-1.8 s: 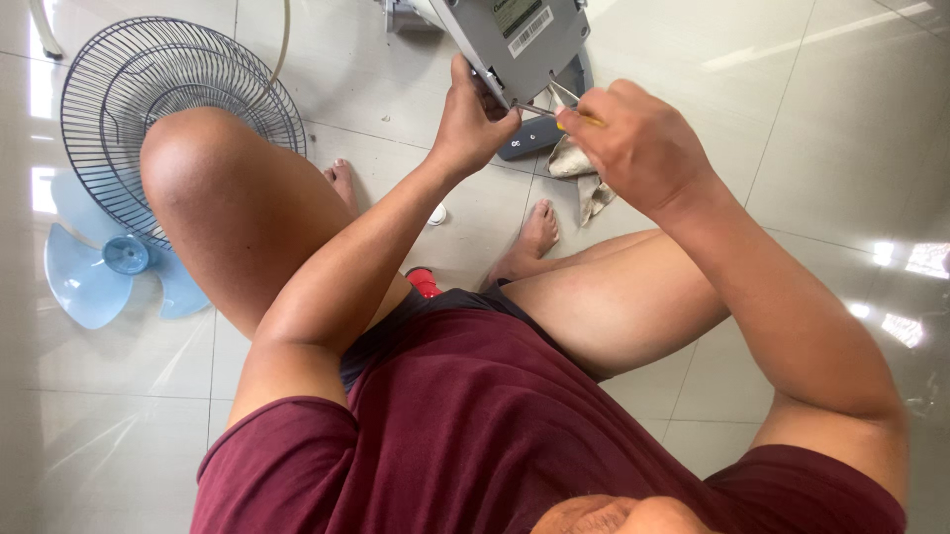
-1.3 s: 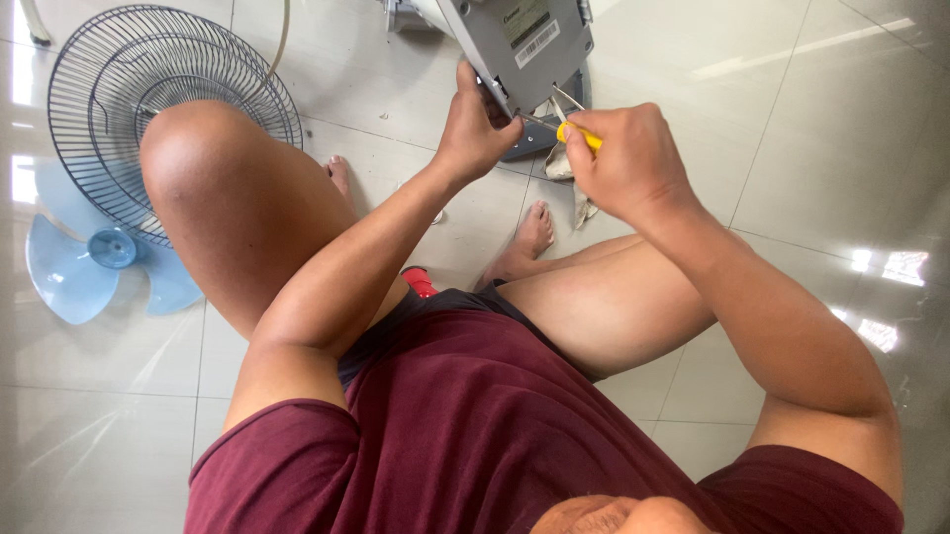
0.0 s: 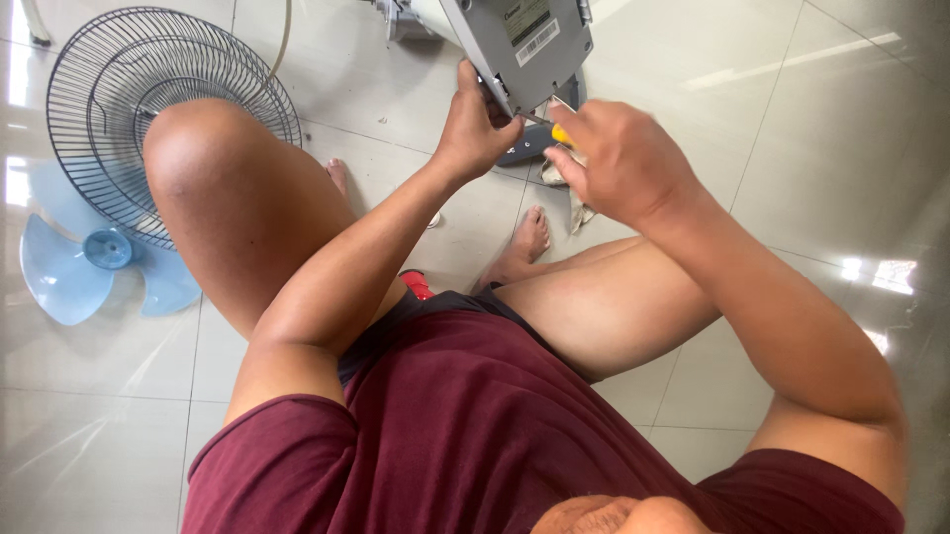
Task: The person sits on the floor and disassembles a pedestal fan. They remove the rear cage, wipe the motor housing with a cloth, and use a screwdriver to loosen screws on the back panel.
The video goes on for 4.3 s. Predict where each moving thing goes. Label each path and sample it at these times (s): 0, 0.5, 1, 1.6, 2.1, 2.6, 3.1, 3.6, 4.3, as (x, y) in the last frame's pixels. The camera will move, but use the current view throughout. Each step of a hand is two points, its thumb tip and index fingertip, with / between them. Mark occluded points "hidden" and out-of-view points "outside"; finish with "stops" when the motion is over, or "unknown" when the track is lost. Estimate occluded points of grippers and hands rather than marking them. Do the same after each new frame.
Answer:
yellow-handled screwdriver: (564, 133) (575, 134) (569, 130) (583, 126) (575, 130) (565, 138) (569, 131) (584, 121) (564, 136)
left hand: (523, 115)/(490, 66) (524, 116)/(491, 72) (525, 115)/(492, 68) (522, 106)/(494, 68) (521, 87)/(496, 73) (522, 94)/(496, 79) (523, 93)/(496, 71) (537, 105)/(497, 73) (543, 93)/(469, 27)
right hand: (559, 143)/(563, 118) (574, 134)/(571, 129) (576, 145)/(561, 123) (592, 128)/(580, 109) (572, 126)/(570, 130) (572, 149)/(570, 136) (571, 144)/(570, 115) (583, 136)/(585, 108) (570, 143)/(550, 122)

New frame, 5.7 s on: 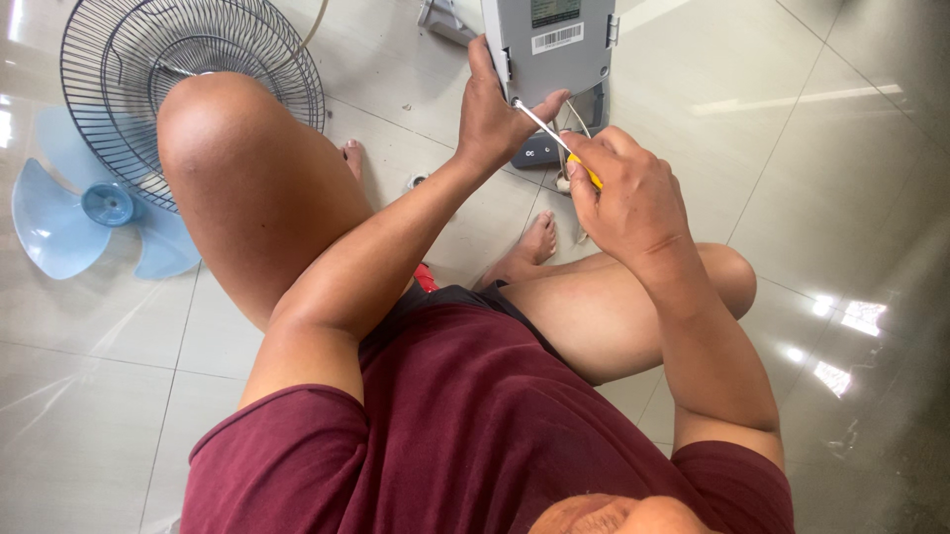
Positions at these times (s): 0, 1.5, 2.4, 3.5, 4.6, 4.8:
yellow-handled screwdriver: (573, 157) (566, 143) (592, 141) (579, 150) (583, 143) (573, 146)
left hand: (563, 96)/(505, 40) (573, 102)/(514, 57) (570, 107)/(514, 64) (569, 107)/(517, 57) (572, 110)/(514, 67) (572, 112)/(516, 72)
right hand: (572, 165)/(563, 138) (566, 155)/(558, 125) (597, 149)/(586, 120) (585, 156)/(572, 136) (584, 139)/(570, 130) (575, 153)/(565, 141)

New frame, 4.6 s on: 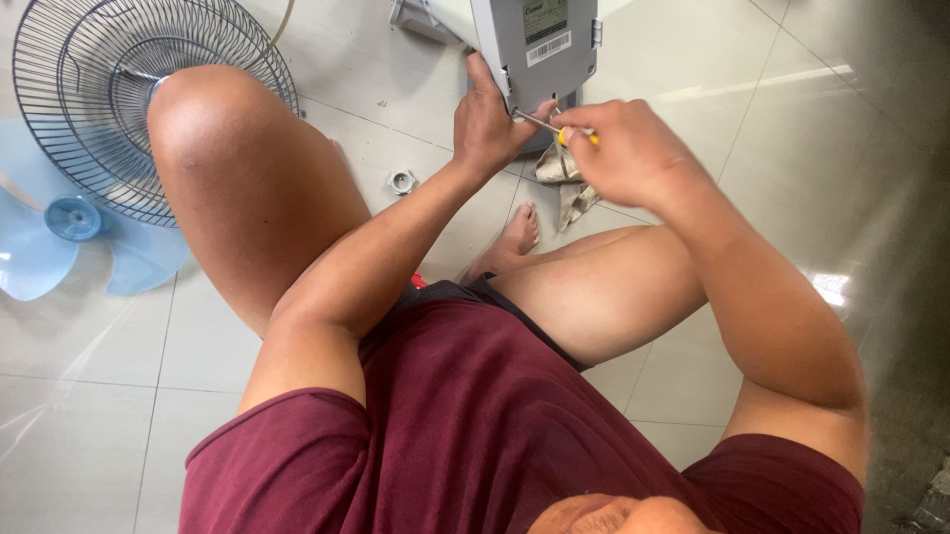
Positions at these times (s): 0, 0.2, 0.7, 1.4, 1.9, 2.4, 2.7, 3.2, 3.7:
yellow-handled screwdriver: (567, 135) (558, 139) (555, 139) (561, 142) (643, 118) (617, 92) (608, 97) (599, 116) (587, 165)
fan body with grey back panel: (540, 43) (540, 44) (545, 49) (541, 48) (532, 42) (536, 34) (529, 33) (518, 60) (537, 57)
left hand: (553, 104)/(494, 64) (553, 106)/(496, 69) (553, 106)/(498, 74) (557, 114)/(498, 69) (549, 112)/(501, 72) (532, 105)/(506, 85) (529, 95)/(504, 71) (513, 127)/(500, 99) (532, 105)/(509, 71)
right hand: (568, 132)/(554, 123) (560, 146)/(549, 134) (566, 162)/(549, 129) (580, 174)/(561, 130) (623, 99)/(622, 109) (583, 80)/(606, 82) (576, 89)/(599, 90) (569, 104)/(593, 106) (586, 162)/(582, 149)

